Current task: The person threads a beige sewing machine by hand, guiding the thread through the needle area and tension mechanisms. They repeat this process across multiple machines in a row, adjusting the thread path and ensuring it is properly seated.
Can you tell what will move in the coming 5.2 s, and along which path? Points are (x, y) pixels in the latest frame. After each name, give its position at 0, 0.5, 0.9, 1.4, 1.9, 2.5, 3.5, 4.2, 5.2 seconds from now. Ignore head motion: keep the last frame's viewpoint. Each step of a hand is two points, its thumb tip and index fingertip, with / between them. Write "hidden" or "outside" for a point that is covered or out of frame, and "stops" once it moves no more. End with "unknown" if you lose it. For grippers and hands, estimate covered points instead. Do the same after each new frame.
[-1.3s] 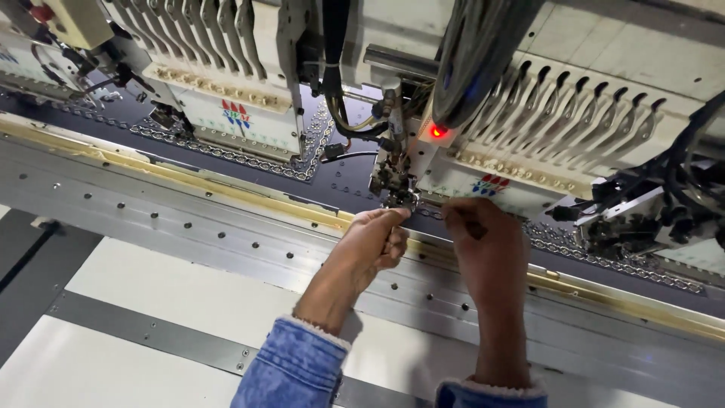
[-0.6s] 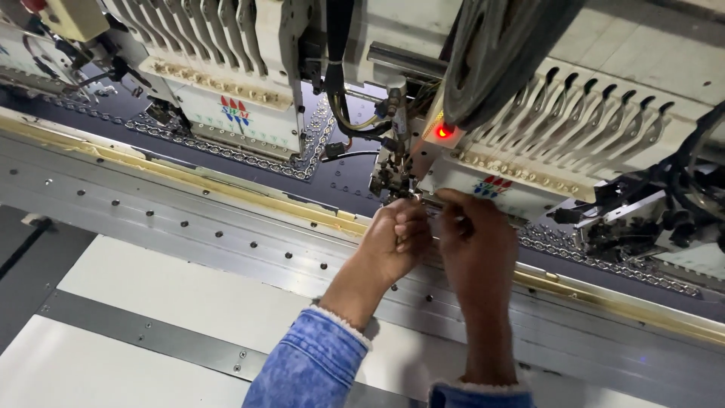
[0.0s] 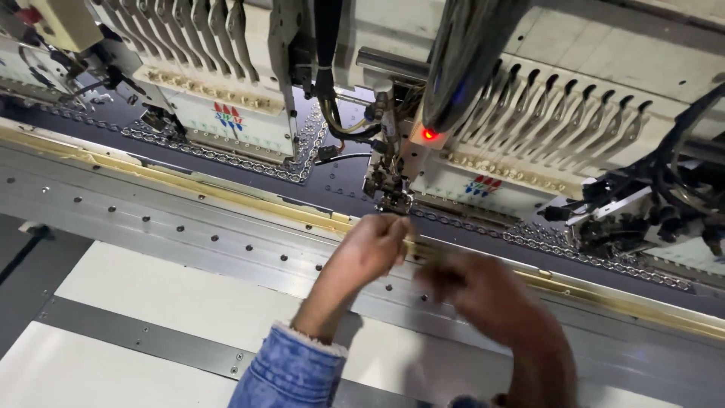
thin beige thread: (410, 244) (390, 257) (393, 256) (406, 261) (416, 277) (387, 264) (395, 246) (399, 244) (384, 223)
left hand: (407, 220)/(413, 251) (382, 274)/(385, 274) (379, 262)/(382, 272) (385, 275)/(396, 287) (420, 260)/(419, 258) (388, 272)/(393, 269) (385, 236)/(390, 246) (387, 243)/(395, 242) (351, 203)/(349, 226)
right hand: (423, 285)/(420, 292) (422, 232)/(406, 225) (439, 235)/(430, 230) (428, 245)/(417, 238) (424, 342)/(416, 349) (395, 259)/(397, 307) (409, 253)/(401, 253) (407, 252)/(402, 247) (413, 216)/(417, 223)

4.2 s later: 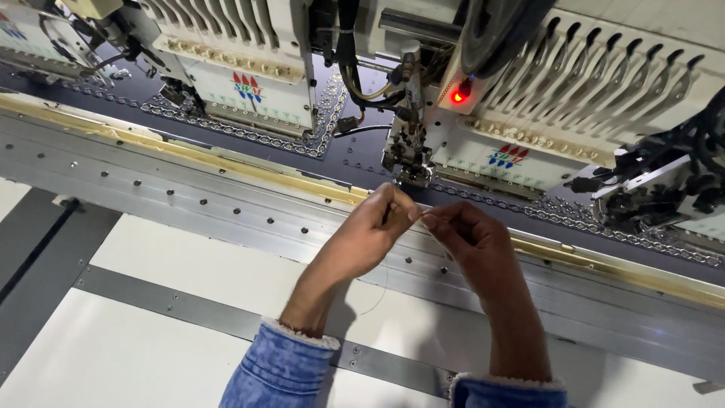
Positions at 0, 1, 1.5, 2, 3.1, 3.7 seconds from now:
thin beige thread: (421, 215) (405, 196) stops
left hand: (410, 213)/(418, 212) (372, 175)/(370, 198) (377, 177)/(373, 198) (377, 179)/(372, 199) stops
right hand: (429, 224)/(423, 219) (433, 190)/(437, 197) (437, 189)/(443, 195) stops

